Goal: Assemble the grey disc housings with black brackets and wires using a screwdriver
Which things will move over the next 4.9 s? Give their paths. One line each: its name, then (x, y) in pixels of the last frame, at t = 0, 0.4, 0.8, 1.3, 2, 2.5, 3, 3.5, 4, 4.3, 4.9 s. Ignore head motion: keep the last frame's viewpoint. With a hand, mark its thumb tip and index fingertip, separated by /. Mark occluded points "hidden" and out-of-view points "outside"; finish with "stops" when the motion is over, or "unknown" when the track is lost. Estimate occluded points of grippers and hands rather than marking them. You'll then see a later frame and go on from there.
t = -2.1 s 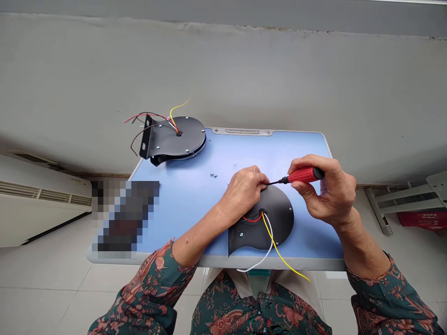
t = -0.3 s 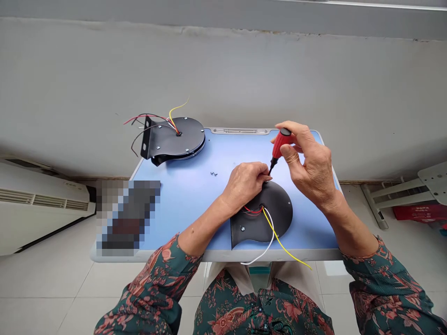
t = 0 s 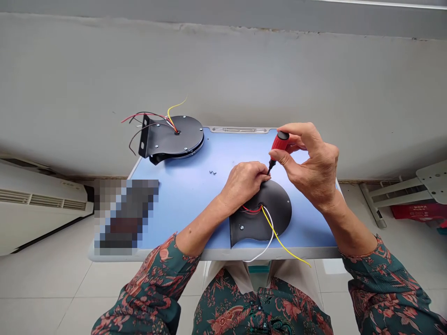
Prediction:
right hand: (274, 147)/(272, 132) (285, 139)/(275, 124) (279, 139)/(280, 130) (280, 139)/(272, 132) (274, 142)/(275, 133) (274, 146)/(267, 134) (279, 144)/(267, 134) (280, 145)/(270, 130) (270, 146)/(277, 130) (279, 143)/(268, 130) (283, 145)/(272, 131)

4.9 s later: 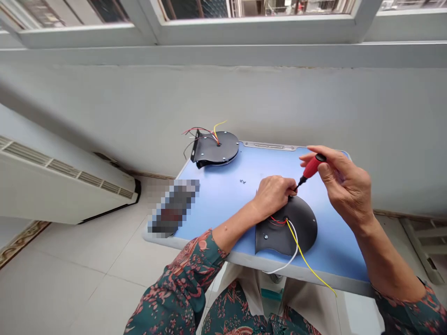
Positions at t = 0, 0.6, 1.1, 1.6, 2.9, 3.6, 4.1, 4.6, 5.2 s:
red-handled screwdriver: (309, 169) (308, 169) (314, 172) (310, 172) (350, 189) (311, 211) (339, 182) (340, 187) (347, 183)
grey disc housing with bracket and wires: (286, 224) (286, 224) (286, 224) (286, 224) (286, 224) (277, 223) stops
small metal screw: (244, 182) (244, 182) (244, 182) (244, 182) hidden (246, 181) (291, 192) (294, 199) hidden
left hand: (289, 190)/(294, 195) (287, 190)/(292, 195) (284, 196)/(294, 190) (295, 191)/(292, 194) (240, 181)/(244, 179) (245, 179)/(247, 182) (288, 190)/(291, 191) (290, 195)/(295, 198) (288, 192)/(294, 199)
right hand: (317, 165)/(308, 152) (314, 163)/(306, 154) (306, 165)/(320, 165) (313, 166)/(304, 158) (338, 185)/(336, 190) (302, 214)/(301, 209) (348, 154)/(333, 161) (352, 160)/(336, 167) (369, 160)/(350, 166)

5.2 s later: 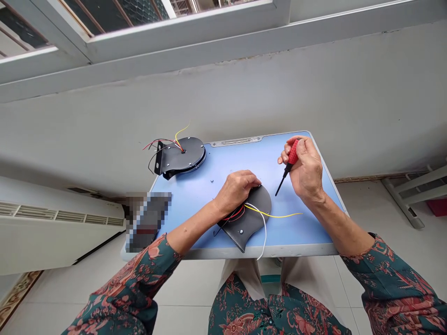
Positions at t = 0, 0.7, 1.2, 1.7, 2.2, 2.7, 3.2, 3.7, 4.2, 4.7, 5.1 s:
red-handled screwdriver: (291, 160) (290, 164) (289, 165) (289, 165) (291, 166) (292, 165) (293, 162) (282, 150) (274, 158) stops
right hand: (300, 135)/(291, 144) (294, 138)/(287, 147) (293, 139)/(286, 149) (292, 141)/(286, 150) (294, 139)/(287, 150) (296, 137)/(289, 149) (299, 136)/(292, 146) (294, 126)/(286, 133) (284, 139)/(278, 145) stops

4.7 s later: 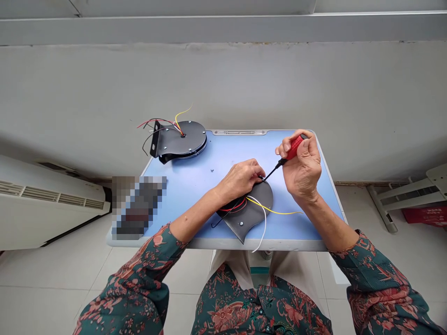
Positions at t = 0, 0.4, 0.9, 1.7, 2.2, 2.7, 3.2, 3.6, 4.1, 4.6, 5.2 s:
red-handled screwdriver: (288, 154) (287, 154) (287, 153) (283, 156) (271, 150) (260, 149) (269, 150) (271, 146) (268, 149) (270, 147) (266, 148)
left hand: (257, 178)/(264, 179) (257, 177)/(264, 180) (254, 176)/(263, 180) (256, 178)/(262, 181) (260, 174)/(265, 176) (262, 172)/(265, 176) (263, 173)/(263, 173) stops
right hand: (305, 135)/(295, 140) (305, 134)/(293, 139) (304, 136)/(292, 140) (297, 147)/(285, 146) (273, 140)/(269, 139) (266, 140)/(255, 135) (269, 139)/(258, 138) (261, 138)/(270, 144) (266, 137)/(271, 136) (260, 143)/(267, 138) (254, 142)/(261, 142)

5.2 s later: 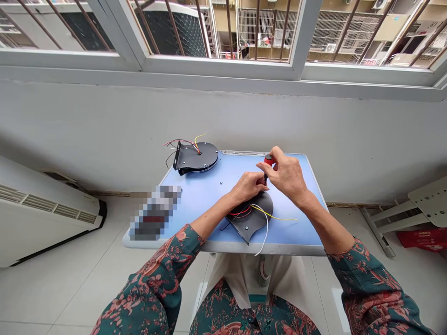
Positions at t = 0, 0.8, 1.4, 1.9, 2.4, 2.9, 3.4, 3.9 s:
red-handled screwdriver: (268, 165) (264, 165) (302, 161) (292, 227) (299, 227) (283, 218) (268, 214) hidden
grey disc housing with bracket and wires: (251, 211) (250, 211) (247, 208) (253, 209) (258, 206) (260, 203) (260, 201) (258, 205)
left hand: (266, 188)/(263, 188) (263, 187)/(262, 186) (243, 174)/(244, 172) (224, 202)/(227, 210) (236, 208)/(244, 202) (244, 219)/(253, 226) (215, 190)/(224, 188) (223, 178)/(225, 180)
right hand: (260, 161)/(265, 161) (266, 163)/(263, 162) (301, 153)/(300, 154) (272, 217)/(284, 224) (274, 219)/(283, 224) (263, 219)/(264, 223) (263, 214)/(257, 216) unknown

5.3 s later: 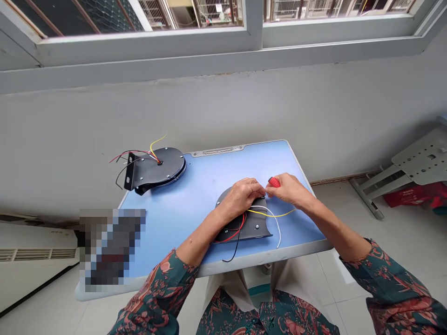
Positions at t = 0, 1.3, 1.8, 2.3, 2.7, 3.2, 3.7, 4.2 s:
red-handled screwdriver: (278, 184) (274, 199) (269, 193) (266, 194) (265, 196) (267, 190) (267, 194) (266, 196)
small metal screw: (265, 193) hidden (252, 194) (251, 198) (249, 198) (251, 195) stops
left hand: (259, 191)/(265, 197) (249, 198)/(256, 195) (249, 198)/(255, 194) stops
right hand: (269, 190)/(273, 194) (267, 201)/(268, 203) (258, 197)/(256, 196) (255, 197)/(256, 200) (254, 198)/(254, 201) (257, 196)/(257, 199) (258, 196)/(261, 204) (259, 196)/(259, 202)

